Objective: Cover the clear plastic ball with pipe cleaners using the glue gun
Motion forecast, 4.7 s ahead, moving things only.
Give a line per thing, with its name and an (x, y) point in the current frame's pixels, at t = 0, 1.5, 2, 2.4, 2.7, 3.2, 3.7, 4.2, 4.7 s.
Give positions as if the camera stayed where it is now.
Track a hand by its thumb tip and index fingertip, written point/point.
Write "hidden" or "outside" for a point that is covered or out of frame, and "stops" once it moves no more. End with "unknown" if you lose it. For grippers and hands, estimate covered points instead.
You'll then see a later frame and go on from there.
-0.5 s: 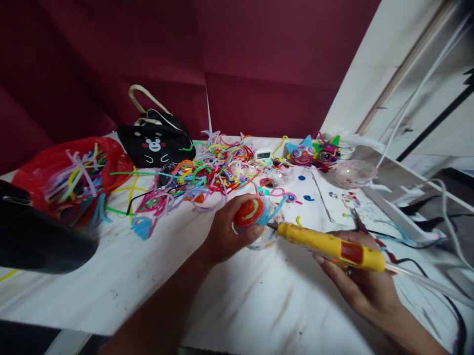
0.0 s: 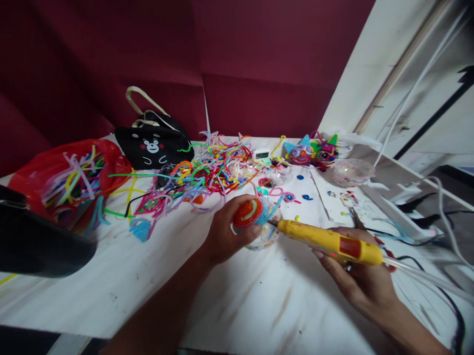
yellow hot glue gun: (330, 243) (330, 235) (332, 244) (336, 245) (339, 245) (343, 250) (346, 247) (345, 254) (341, 260)
left hand: (260, 227)/(256, 201) (259, 227)/(256, 204) (259, 230)/(256, 204) (261, 236)/(258, 205) (260, 235)/(258, 204) (260, 237)/(258, 203) (259, 240)/(259, 203) (260, 238)/(258, 202) (260, 236)/(257, 202)

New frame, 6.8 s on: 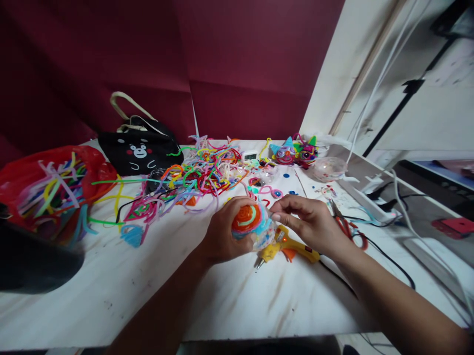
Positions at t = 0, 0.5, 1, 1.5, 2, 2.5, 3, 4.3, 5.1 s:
clear plastic ball with coiled pipe cleaners: (253, 224) (256, 227) (262, 235) (262, 237) (264, 233) (267, 224) (266, 226) (263, 226) (236, 208)
left hand: (251, 236)/(256, 206) (252, 240)/(261, 210) (260, 253)/(270, 221) (259, 255)/(268, 212) (267, 252)/(270, 209) (271, 240)/(264, 205) (271, 240)/(264, 209) (264, 238)/(258, 210) (235, 206)/(231, 194)
right hand: (272, 215)/(271, 216) (272, 219)/(272, 220) (278, 240)/(280, 215) (279, 234)/(272, 216) (281, 230)/(275, 212) (282, 225)/(279, 208) (279, 230)/(279, 212) (278, 228)/(277, 209) (300, 252)/(298, 250)

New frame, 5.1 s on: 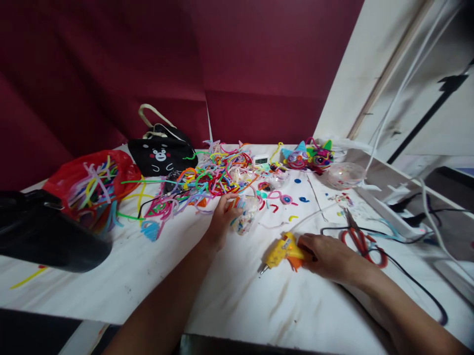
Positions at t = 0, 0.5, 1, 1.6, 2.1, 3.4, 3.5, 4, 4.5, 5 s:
clear plastic ball with coiled pipe cleaners: (242, 212) (242, 210) (246, 213) (251, 218) (252, 219) stops
yellow hot glue gun: (287, 249) (296, 226) (319, 212) (320, 225) (318, 233) (319, 238) (319, 239) (322, 235) (321, 239) (325, 234)
left hand: (242, 210)/(238, 198) (245, 214)/(236, 196) (248, 222)/(241, 197) (253, 230)/(247, 202) (255, 231)/(249, 201) (255, 231)/(248, 203) (254, 231)/(249, 203) (255, 234)/(250, 204) stops
right hand: (307, 261)/(305, 259) (313, 245)/(302, 227) (316, 232)/(319, 221) (308, 240)/(322, 226) (312, 246)/(319, 231) unknown

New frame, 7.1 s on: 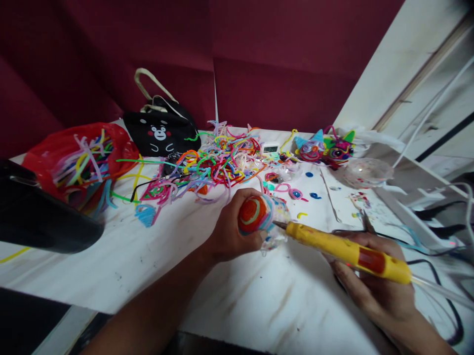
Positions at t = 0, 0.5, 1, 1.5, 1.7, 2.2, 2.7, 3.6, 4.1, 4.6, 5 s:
yellow hot glue gun: (345, 251) (349, 244) (350, 243) (351, 244) (351, 246) (347, 255) (352, 247) (347, 254) (350, 253) (353, 245) (350, 256)

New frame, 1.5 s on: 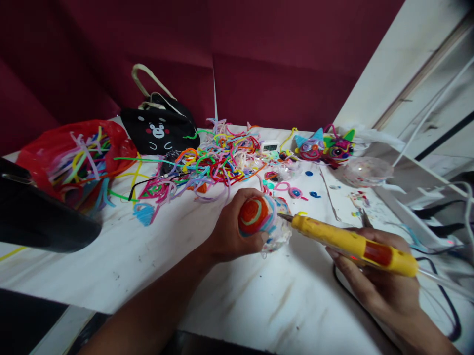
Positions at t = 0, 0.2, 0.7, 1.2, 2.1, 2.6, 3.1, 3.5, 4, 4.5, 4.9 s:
clear plastic ball with coiled pipe cleaners: (262, 221) (262, 220) (261, 218) (262, 220) (260, 217) (261, 218) (263, 221) (262, 217) (262, 221) (264, 221) (253, 208)
yellow hot glue gun: (352, 244) (352, 245) (348, 254) (352, 246) (348, 253) (350, 251) (353, 244) (350, 254) (353, 244) (361, 232) (314, 236)
left hand: (263, 235)/(262, 200) (262, 236)/(262, 199) (264, 233)/(260, 198) (264, 236)/(262, 200) (262, 233)/(260, 199) (263, 235)/(262, 199) (263, 236)/(263, 200) (262, 233)/(262, 198) (262, 237)/(264, 201) (262, 237)/(263, 200) (254, 224)/(253, 190)
right hand: (335, 255)/(349, 240) (335, 257)/(347, 241) (333, 262)/(344, 247) (336, 256)/(349, 242) (332, 261)/(345, 247) (335, 259)/(349, 243) (336, 254)/(351, 240) (335, 263)/(346, 247) (337, 256)/(350, 240) (337, 244)/(352, 230) (316, 250)/(312, 238)

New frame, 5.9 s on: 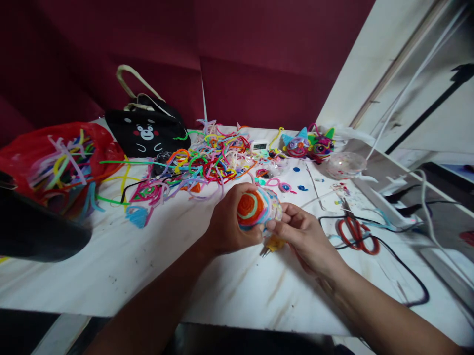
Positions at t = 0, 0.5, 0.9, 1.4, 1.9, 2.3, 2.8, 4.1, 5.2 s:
clear plastic ball with coiled pipe cleaners: (258, 211) (259, 211) (261, 213) (263, 214) (262, 213) (262, 214) (262, 213) (228, 188) (236, 195)
left hand: (255, 226)/(256, 192) (256, 227)/(260, 193) (261, 228)/(260, 194) (261, 229)/(260, 196) (262, 227)/(258, 196) (262, 225)/(258, 196) (262, 224)/(258, 196) (231, 190)/(222, 172) (236, 205)/(233, 179)
right hand: (266, 228)/(271, 213) (267, 226)/(275, 217) (270, 228)/(280, 221) (269, 232)/(280, 223) (269, 236)/(275, 221) (270, 237)/(276, 223) (270, 237)/(277, 221) (284, 192)/(287, 195) (270, 187)/(267, 188)

